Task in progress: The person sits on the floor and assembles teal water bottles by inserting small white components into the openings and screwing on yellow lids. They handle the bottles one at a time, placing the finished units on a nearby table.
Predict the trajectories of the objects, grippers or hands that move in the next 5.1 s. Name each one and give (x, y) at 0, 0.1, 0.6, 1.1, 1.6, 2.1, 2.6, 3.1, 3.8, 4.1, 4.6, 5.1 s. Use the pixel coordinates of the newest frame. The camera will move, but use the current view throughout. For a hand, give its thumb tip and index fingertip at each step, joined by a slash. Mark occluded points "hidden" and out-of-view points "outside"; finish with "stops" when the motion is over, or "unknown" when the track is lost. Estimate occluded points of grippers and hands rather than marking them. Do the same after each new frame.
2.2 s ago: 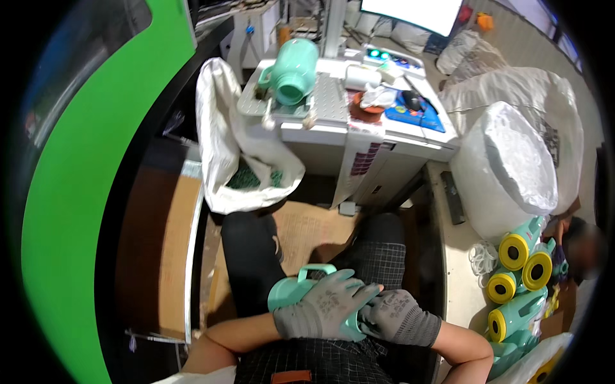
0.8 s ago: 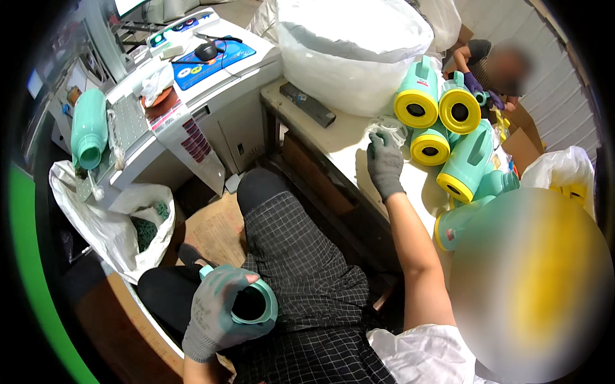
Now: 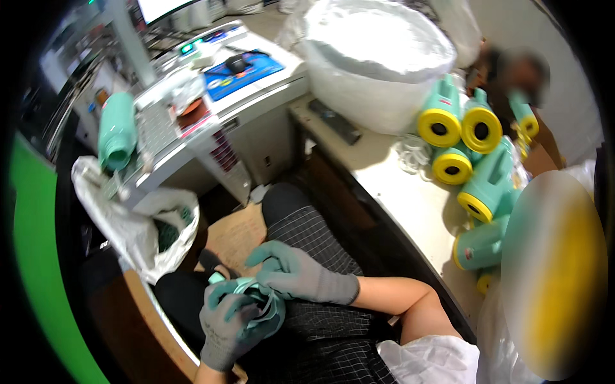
teal bottle with handle: (252, 302) (237, 306) (236, 308) (234, 318) (248, 315) (298, 282) (328, 203) (317, 202) (314, 215) (308, 219) (316, 187) (239, 123)
small white ring: (258, 296) (249, 293) (264, 317) hidden hidden hidden hidden hidden hidden hidden hidden hidden
red and white barcode sticker: hidden hidden hidden hidden hidden hidden hidden (201, 162) (279, 202) (274, 205) (307, 151) (218, 86)
long white strip of stickers: (223, 158) (223, 158) (223, 158) (223, 158) (223, 158) (223, 158) (214, 151) (212, 149) (214, 157) stops
left hand: (263, 316)/(257, 310) (262, 320)/(249, 316) (267, 328)/(248, 312) (234, 304)/(226, 293) (242, 282)/(235, 259) (280, 250)/(267, 217) (222, 164)/(213, 156) (213, 158)/(205, 153) (268, 204)/(272, 204) (266, 206)/(262, 209) (136, 162)/(131, 140) (138, 173)/(130, 148)
right hand: (260, 279)/(250, 259) (254, 301)/(243, 264) (279, 332)/(266, 312) (258, 335)/(259, 319) (282, 331)/(285, 312) (351, 264)/(337, 260) (365, 251)/(384, 215) (350, 253)/(373, 216) (338, 276)/(364, 229) (337, 274)/(359, 231) (362, 226)/(370, 194) (291, 157)/(303, 119)

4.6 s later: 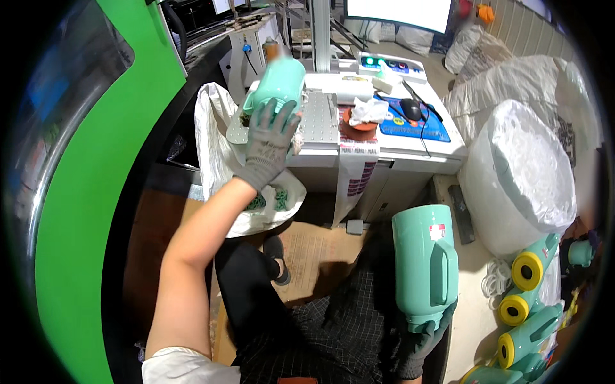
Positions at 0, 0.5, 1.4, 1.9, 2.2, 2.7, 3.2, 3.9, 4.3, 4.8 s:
teal bottle with handle: (426, 266) (413, 177) (283, 90) stops
teal bottle with handle: (279, 88) (286, 90) (268, 308) (272, 309) (284, 316) (302, 309) (309, 306) (309, 267) (309, 283) (305, 286)
yellow screw lid: hidden hidden hidden hidden hidden hidden hidden (426, 266) (358, 305) (378, 293)
red and white barcode sticker: (437, 231) (412, 132) hidden hidden hidden hidden hidden hidden hidden hidden
left hand: (290, 135)/(299, 113) (283, 143)/(293, 119) (279, 308)/(278, 262) (278, 314)/(283, 269) (264, 307)/(277, 263) (297, 289)/(316, 253) (312, 286)/(328, 254) (238, 257)/(252, 246) (263, 275)/(272, 271) (236, 271)/(243, 259)
right hand: (435, 319)/(454, 296) (437, 238)/(457, 209) (277, 128)/(276, 93) (282, 132)/(268, 105) (334, 225)/(340, 189) unknown

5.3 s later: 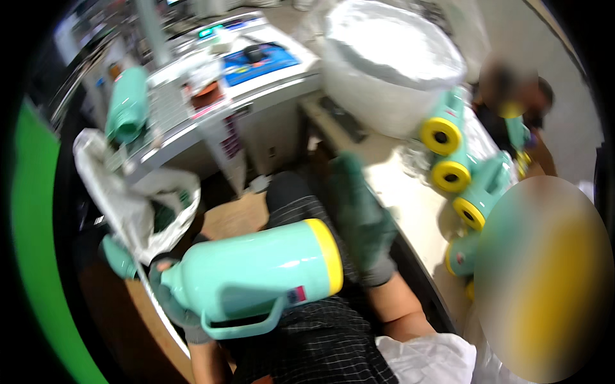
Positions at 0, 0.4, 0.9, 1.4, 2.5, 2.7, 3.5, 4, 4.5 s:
teal bottle with handle: (252, 275) (313, 227) (474, 124) (477, 137) stops
teal bottle with handle: (118, 257) (118, 257) (118, 257) (118, 257) (111, 274) (124, 282) (256, 268) (253, 282) (208, 293)
yellow screw lid: (326, 255) (383, 199) (471, 147) (478, 159) stops
left hand: (165, 277)/(170, 260) (220, 260)/(212, 236) (248, 261)/(240, 242) (157, 258)/(148, 257) (119, 280)/(126, 289) (120, 289)/(116, 287) (296, 284)/(270, 241) (329, 298)/(325, 251) (273, 308)/(240, 264)
right hand: (397, 208)/(347, 155) (390, 206)/(369, 198) (482, 159)/(477, 154) (325, 196)/(333, 180) (312, 198)/(320, 179) (261, 222)/(258, 206) (311, 261)/(297, 247) (337, 286)/(337, 279) (285, 295)/(274, 280)

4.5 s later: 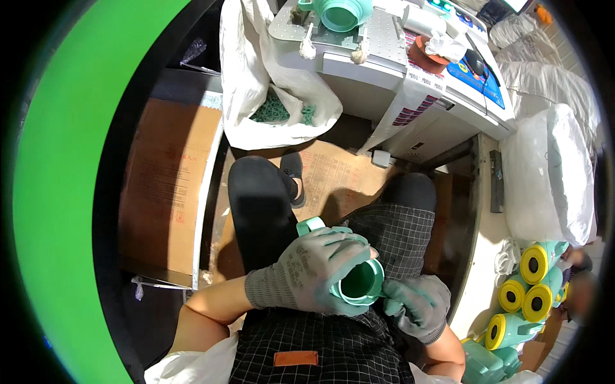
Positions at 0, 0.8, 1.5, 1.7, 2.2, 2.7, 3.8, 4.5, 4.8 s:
teal bottle with handle: (338, 267) (342, 265) (344, 223) (341, 224) (368, 240) (364, 257) (385, 270) (382, 271) (374, 274)
small white ring: hidden hidden hidden hidden hidden hidden (401, 231) (362, 272) hidden
small teal plastic scrap: (384, 295) (393, 314) (368, 131) (305, 100) hidden hidden hidden hidden hidden
left hand: (364, 308)/(374, 250) (366, 321)/(394, 270) (356, 270)/(367, 216) (363, 282)/(370, 222) (371, 264)/(381, 206) (349, 253)/(368, 198) (360, 277)/(394, 252) (365, 285)/(363, 262) (361, 252)/(364, 241)
right hand: (383, 304)/(385, 283) (396, 321)/(401, 320) (357, 138)/(363, 122) (305, 101)/(331, 74) (417, 228)/(413, 224) (480, 278)/(485, 274) (378, 268)/(396, 257) (354, 298)/(372, 270) (344, 282)/(365, 259)

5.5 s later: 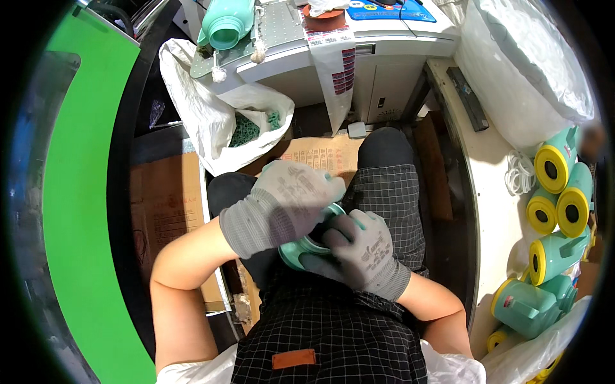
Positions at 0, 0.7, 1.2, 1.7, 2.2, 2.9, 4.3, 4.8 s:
teal bottle with handle: (227, 20) (227, 20) (227, 20) (227, 20) (227, 20) (227, 20) (256, 231) (294, 238)
teal bottle with handle: (312, 242) (445, 171) (430, 172) (421, 179) (417, 183) (427, 170) (228, 13) (228, 17)
red and white barcode sticker: hidden hidden hidden (337, 87) (394, 151) (425, 136) hidden hidden
left hand: (316, 208)/(320, 191) (330, 80)/(316, 71) (336, 90)/(313, 66) (336, 92)/(331, 81) (382, 151)/(385, 146) (289, 125)/(270, 110) (279, 228)/(257, 192) (278, 224)/(264, 188)
right hand: (314, 261)/(331, 244) (481, 243)/(481, 217) (431, 245)/(467, 215) (417, 250)/(460, 222) (404, 253)/(451, 227) (435, 236)/(468, 210) (231, 52)/(217, 27) (287, 86)/(277, 38)

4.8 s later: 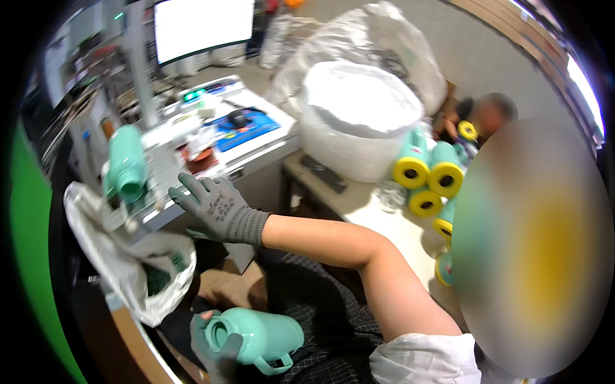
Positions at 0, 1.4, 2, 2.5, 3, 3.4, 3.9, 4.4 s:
teal bottle with handle: (255, 338) (265, 329) (256, 333) (244, 305) (244, 308) (252, 325) (267, 302) (433, 129)
yellow screw lid: hidden (478, 120) (334, 262) (291, 262) (299, 276) (322, 299) (339, 257) (419, 175)
red and white barcode sticker: hidden hidden hidden (261, 300) (268, 302) (293, 343) (320, 300) hidden
left hand: (236, 336)/(209, 314) (261, 329)/(232, 300) (255, 335)/(223, 305) (188, 321)/(199, 305) (180, 324)/(193, 309) (208, 326)/(187, 305) (227, 318)/(189, 297) (265, 309)/(253, 285)
right hand: (192, 227)/(175, 189) (479, 165)/(481, 159) (332, 273)/(333, 253) (302, 279)/(297, 246) (305, 301)/(299, 267) (394, 217)/(344, 201) (338, 276)/(328, 268) (453, 167)/(437, 157)

